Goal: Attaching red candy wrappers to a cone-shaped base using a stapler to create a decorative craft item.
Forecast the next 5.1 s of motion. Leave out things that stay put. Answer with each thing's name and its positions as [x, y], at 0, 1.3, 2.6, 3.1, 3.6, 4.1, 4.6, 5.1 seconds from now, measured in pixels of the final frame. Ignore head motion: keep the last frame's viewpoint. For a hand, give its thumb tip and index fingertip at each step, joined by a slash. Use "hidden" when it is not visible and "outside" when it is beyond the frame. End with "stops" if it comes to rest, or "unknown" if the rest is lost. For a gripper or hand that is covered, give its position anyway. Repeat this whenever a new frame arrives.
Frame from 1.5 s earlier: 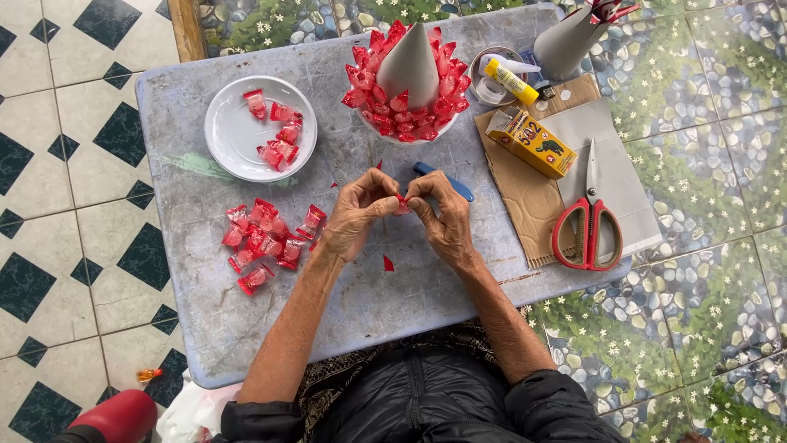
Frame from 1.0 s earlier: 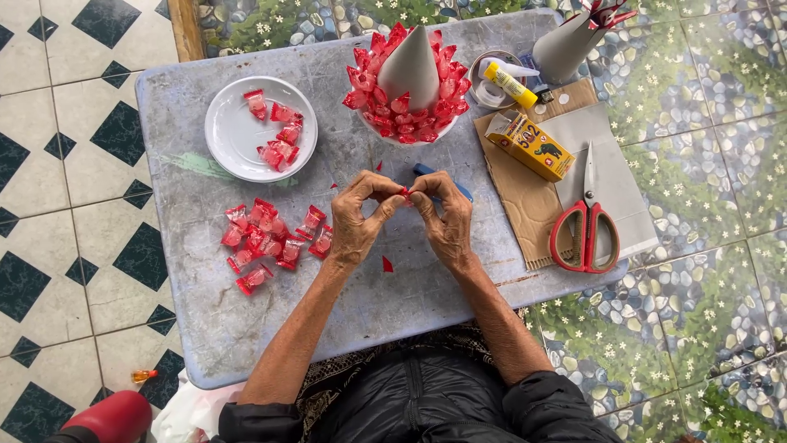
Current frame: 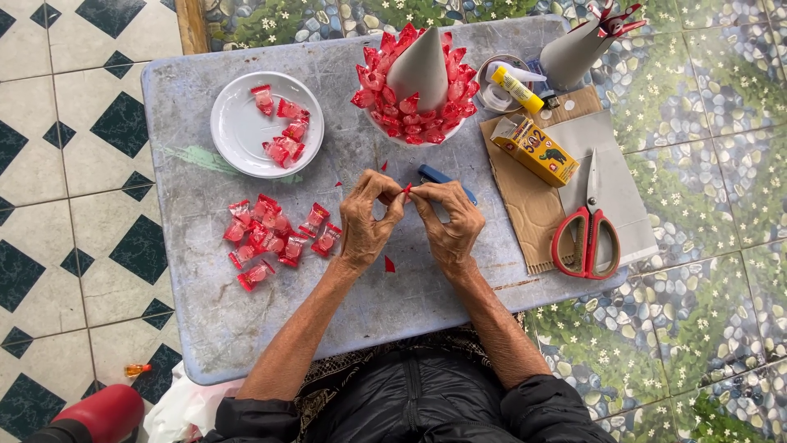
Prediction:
left hand: [404, 191]/[401, 196] [411, 193]/[410, 193] [410, 198]/[409, 191] [404, 193]/[404, 187] [408, 196]/[405, 188] [402, 190]/[409, 182] [411, 199]/[405, 178] [417, 202]/[407, 182]

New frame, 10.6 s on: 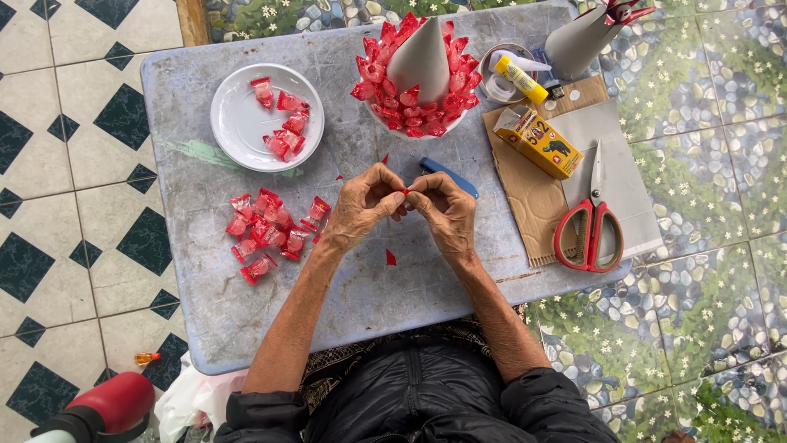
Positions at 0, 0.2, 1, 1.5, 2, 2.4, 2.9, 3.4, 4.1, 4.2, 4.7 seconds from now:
red wrapped candy: [405, 193] [405, 192] [410, 197] [404, 197] [390, 211] [399, 196] [404, 192] [400, 195] stops
left hand: [404, 196]/[403, 192] [405, 192]/[404, 189] [412, 191]/[414, 189] [405, 188]/[405, 189] [399, 200]/[397, 206] [391, 178]/[407, 185] [396, 186]/[404, 181] stops
right hand: [405, 192]/[409, 192] [405, 190]/[409, 189] [415, 185]/[415, 189] [408, 186]/[409, 185] [401, 199]/[400, 193] [414, 186]/[413, 189] [414, 185]/[414, 185] [422, 179]/[409, 186] [408, 189]/[410, 188] stops

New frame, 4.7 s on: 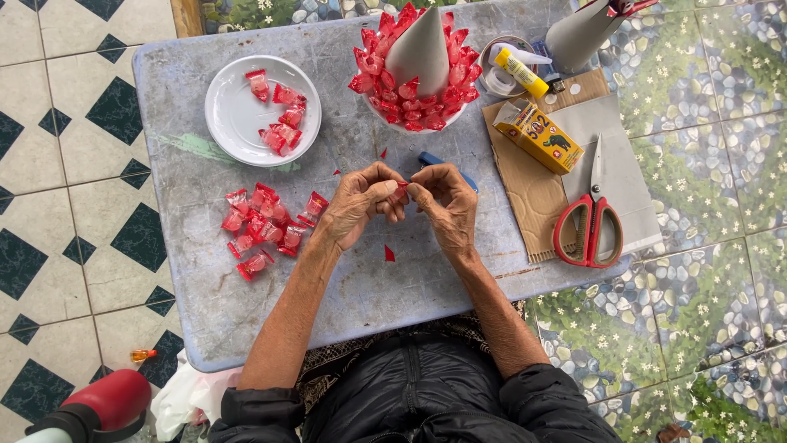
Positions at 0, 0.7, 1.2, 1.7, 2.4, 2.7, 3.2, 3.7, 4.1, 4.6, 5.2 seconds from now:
red wrapped candy: [398, 192] [391, 180] [379, 180] [389, 189] [390, 193] [387, 192] [386, 193] [393, 192] [395, 194] [394, 189] [395, 183]
small blue stapler: [449, 171] [438, 177] [429, 179] [425, 183] [423, 188] [423, 190] [419, 191] [420, 191] [419, 194] [422, 190] [429, 184]
left hand: [396, 184]/[403, 182] [386, 175]/[392, 173] [394, 181]/[398, 177] [396, 192]/[403, 188] [398, 197]/[405, 193] [395, 199]/[398, 181] [397, 199]/[399, 174] [415, 208]/[414, 176] [410, 199]/[413, 181] [413, 199]/[415, 178] [403, 182]/[403, 174]
right hand: [408, 184]/[414, 177] [423, 190]/[448, 151] [423, 192]/[434, 159] [418, 195]/[427, 165] [419, 195]/[423, 171] [418, 196]/[422, 171] [416, 198]/[419, 175] [418, 195]/[423, 175] [419, 194]/[422, 178] [417, 194]/[423, 176] [424, 189]/[432, 169]

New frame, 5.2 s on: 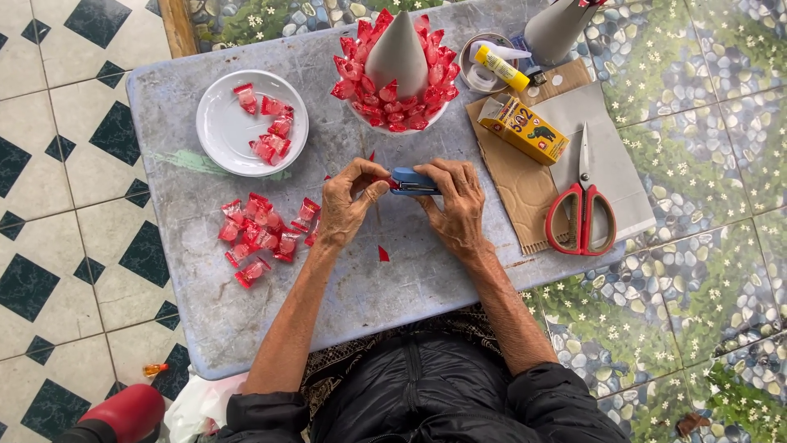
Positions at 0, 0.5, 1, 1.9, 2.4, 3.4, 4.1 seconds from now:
red wrapped candy: [382, 183] [387, 183] [375, 171] stops
left hand: [390, 181]/[390, 175] [392, 183]/[391, 174] [378, 176]/[376, 164] stops
right hand: [411, 187]/[416, 167] [408, 186]/[421, 161] [411, 184]/[421, 160] [415, 185]/[423, 168] [414, 188]/[425, 169] [407, 195]/[422, 162] [405, 205]/[414, 171]

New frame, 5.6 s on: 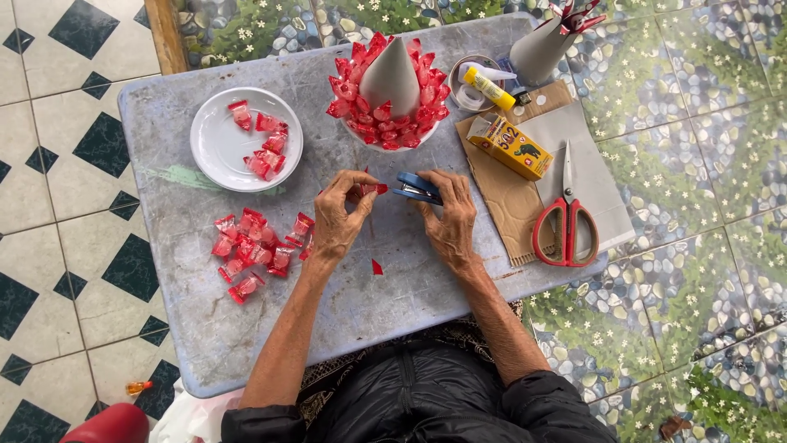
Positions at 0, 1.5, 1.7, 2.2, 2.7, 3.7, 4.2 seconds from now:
red wrapped candy: [373, 188] [356, 183] [352, 179] stops
small blue stapler: [418, 188] [422, 190] [414, 193] [405, 201] [402, 202] [403, 207] [422, 198]
left hand: [376, 191]/[376, 184] [359, 187]/[360, 182] [376, 187]/[368, 177] [396, 210]/[393, 189] [397, 207]/[394, 191] [403, 207]/[395, 206] [403, 204]/[402, 195]
right hand: [409, 197]/[420, 175] [412, 196]/[424, 179] [404, 201]/[418, 176] [396, 208]/[405, 185] [396, 210]/[403, 190] [400, 210]/[406, 194] [434, 192]/[448, 175]

